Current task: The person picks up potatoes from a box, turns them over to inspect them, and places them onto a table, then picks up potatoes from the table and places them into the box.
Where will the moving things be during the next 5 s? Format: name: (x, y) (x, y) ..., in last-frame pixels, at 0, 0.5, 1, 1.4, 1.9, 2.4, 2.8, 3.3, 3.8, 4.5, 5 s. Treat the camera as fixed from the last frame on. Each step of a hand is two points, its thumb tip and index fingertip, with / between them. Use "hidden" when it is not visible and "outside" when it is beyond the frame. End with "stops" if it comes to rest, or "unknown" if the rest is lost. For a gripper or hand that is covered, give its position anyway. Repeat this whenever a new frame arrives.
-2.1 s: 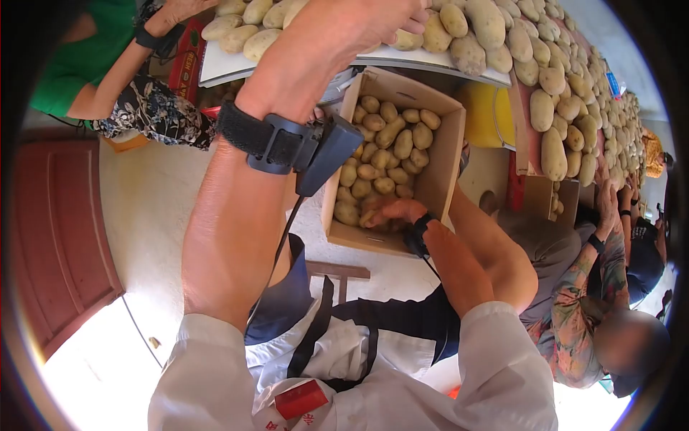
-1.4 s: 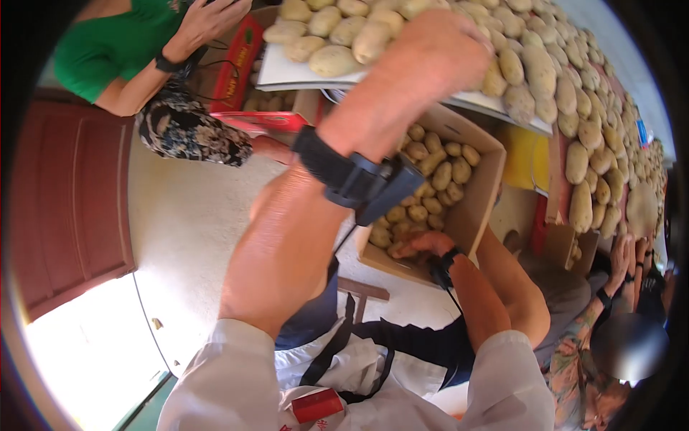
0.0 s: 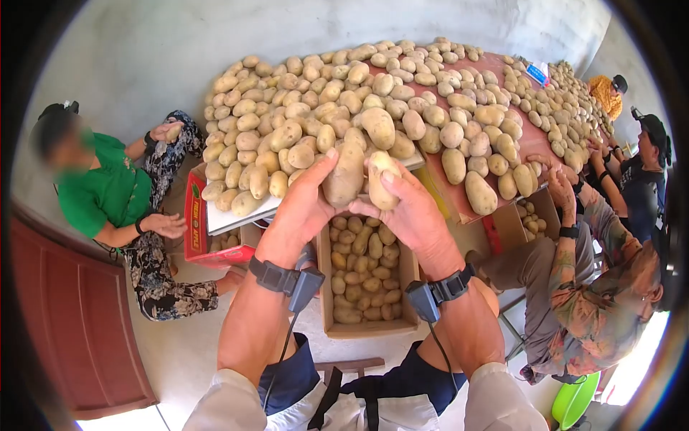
large oblong potato: (346, 172) (328, 173) (297, 161) (273, 157) (277, 166) (322, 170) (351, 201) (317, 118) (318, 93) stops
pale yellow pear-shaped potato: (382, 180) (404, 181) (409, 186) (399, 197) (406, 118) (390, 88) stops
left hand: (332, 150)/(352, 150) (324, 146)/(350, 157) (286, 134)/(327, 142) (256, 139)/(284, 137) (257, 145)/(280, 142) (306, 156)/(319, 147) (329, 179)/(334, 177) (294, 170)/(302, 169) (296, 166)/(308, 165) (317, 158)/(324, 159) (309, 158)/(319, 156)
right hand: (385, 176)/(367, 158) (427, 164)/(398, 159) (434, 166)/(409, 163) (418, 181)/(403, 183) (427, 124)/(417, 119) (328, 186)/(336, 161) (353, 189)/(347, 190) (346, 143)/(347, 132) (299, 233)/(307, 245) unknown

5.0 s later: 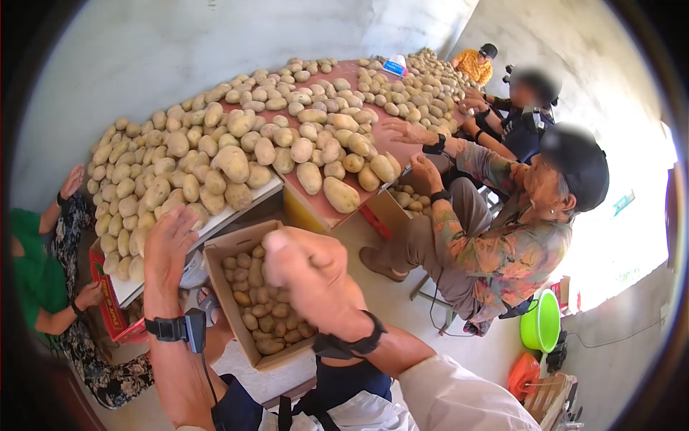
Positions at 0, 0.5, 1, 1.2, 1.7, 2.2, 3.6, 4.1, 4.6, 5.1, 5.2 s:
left hand: (171, 211)/(182, 207) (170, 218)/(181, 211) (169, 282)/(181, 270) (174, 290)/(185, 278) (219, 261)/(232, 251) (235, 269)/(244, 261) (180, 281)/(184, 267) (193, 277)/(197, 262) stops
right hand: (274, 247)/(282, 275) (311, 239)/(310, 260) (311, 242)/(308, 262) (307, 242)/(304, 262) (303, 243)/(298, 263) (296, 244)/(291, 265) (322, 243)/(317, 262) (320, 240)/(312, 258) (318, 241)/(311, 260) stops

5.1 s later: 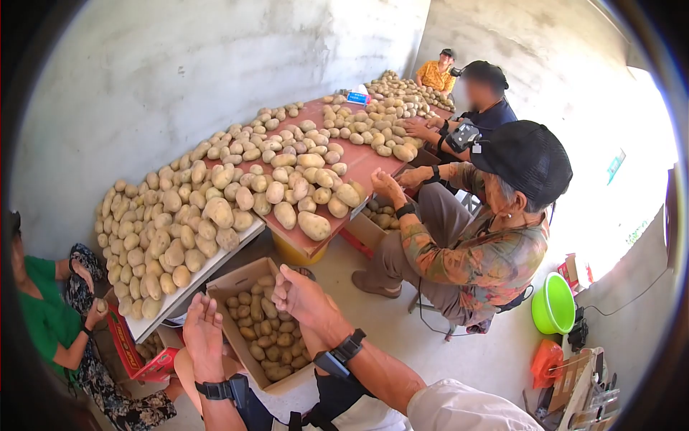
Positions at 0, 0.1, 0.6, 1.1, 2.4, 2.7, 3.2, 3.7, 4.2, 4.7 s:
left hand: (196, 306)/(198, 294) (196, 306)/(198, 295) (196, 306)/(198, 296) (200, 306)/(200, 294) (199, 305)/(201, 294) (203, 305)/(206, 295) (179, 317)/(180, 308) (139, 343)/(140, 333) (132, 350)/(131, 338) (134, 348)/(133, 336)
right hand: (285, 266)/(282, 282) (285, 267)/(282, 283) (282, 268)/(278, 285) (284, 268)/(280, 285) (283, 268)/(281, 285) (281, 266)/(280, 284) (300, 260)/(298, 276) (330, 256)/(328, 270) (338, 258)/(336, 271) (332, 259)/(331, 272)

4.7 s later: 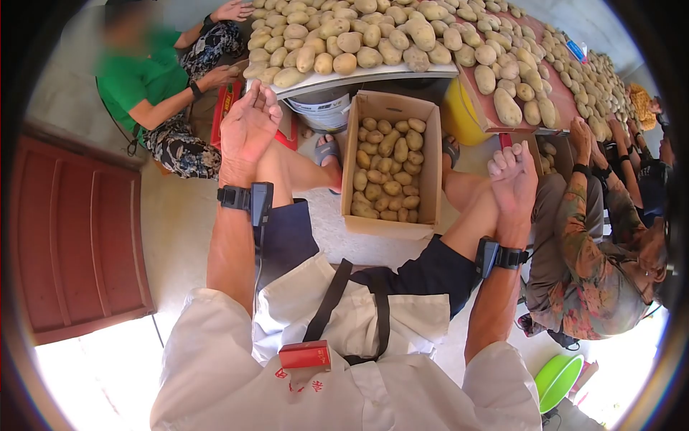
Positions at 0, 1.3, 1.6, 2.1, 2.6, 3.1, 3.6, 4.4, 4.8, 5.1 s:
left hand: (247, 94)/(256, 82) (252, 101)/(262, 88) (274, 95)/(285, 83) (304, 91)/(314, 79) (331, 88)/(342, 79) (344, 88)/(356, 80) (340, 86)/(353, 81) stops
right hand: (526, 144)/(519, 153) (511, 124)/(501, 134) (506, 121)/(496, 132) (500, 118)/(489, 128) (497, 119)/(486, 131) stops

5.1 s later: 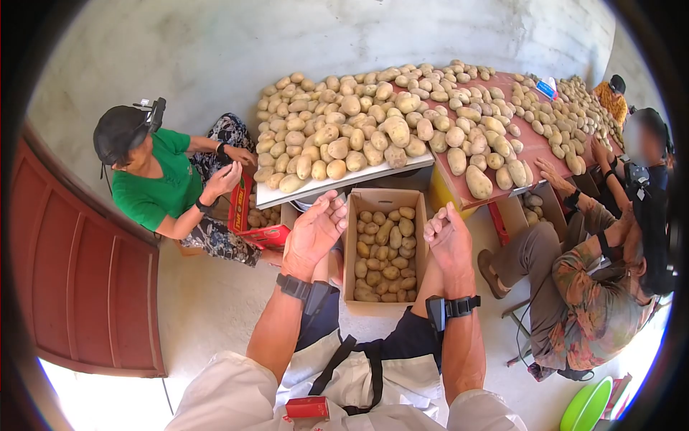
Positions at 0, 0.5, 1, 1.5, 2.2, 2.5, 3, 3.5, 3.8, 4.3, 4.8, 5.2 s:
small oval potato: hidden hidden hidden hidden hidden hidden hidden hidden hidden hidden (362, 260) (368, 213)
left hand: (323, 202)/(332, 194) (323, 201)/(332, 194) (326, 200)/(335, 194) (323, 200)/(332, 193) (329, 200)/(337, 192) (324, 191)/(333, 181) (365, 136)/(374, 135) (331, 134)/(335, 130) (323, 137)/(330, 133) (315, 142)/(321, 133) (311, 137)/(318, 130) (323, 149)/(329, 144)
right hand: (453, 204)/(444, 217) (452, 204)/(443, 217) (452, 203)/(443, 217) (446, 201)/(439, 215) (447, 201)/(438, 216) (447, 203)/(438, 217) (437, 202)/(431, 217) (376, 219)/(380, 221) (373, 262)/(373, 254) (371, 266)/(371, 256) (363, 261)/(367, 263) (389, 211)/(380, 212)

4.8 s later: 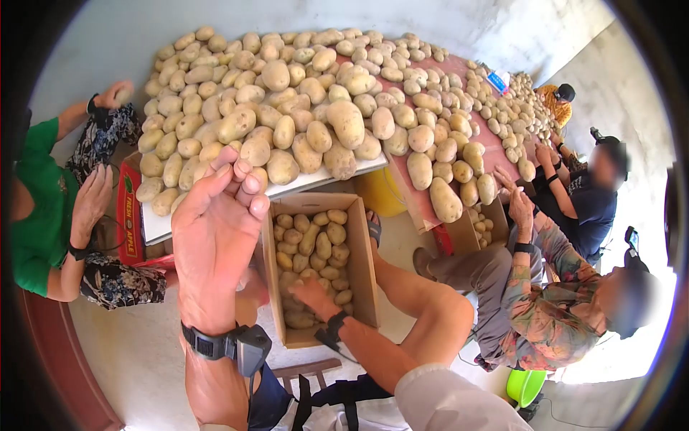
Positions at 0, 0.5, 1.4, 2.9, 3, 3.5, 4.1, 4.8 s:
small oval potato: (291, 284) (314, 266) (302, 219) hidden hidden hidden hidden hidden
small tan potato: hidden (338, 277) (376, 233) (346, 243) (338, 251) (312, 245) hidden hidden
left hand: (220, 172)/(232, 151) (242, 186)/(251, 167) (300, 189)/(308, 199) (305, 178)/(306, 170) (301, 180)/(302, 171) (266, 175)/(274, 165) (245, 175)/(259, 164) outside/(488, 389)
right hand: (293, 288)/(296, 286) (346, 265)/(331, 264) (360, 211)/(358, 220) (344, 241)/(336, 232) (335, 245)/(330, 240) (305, 240)/(304, 241) (357, 94)/(366, 86) (341, 220)/(331, 215)

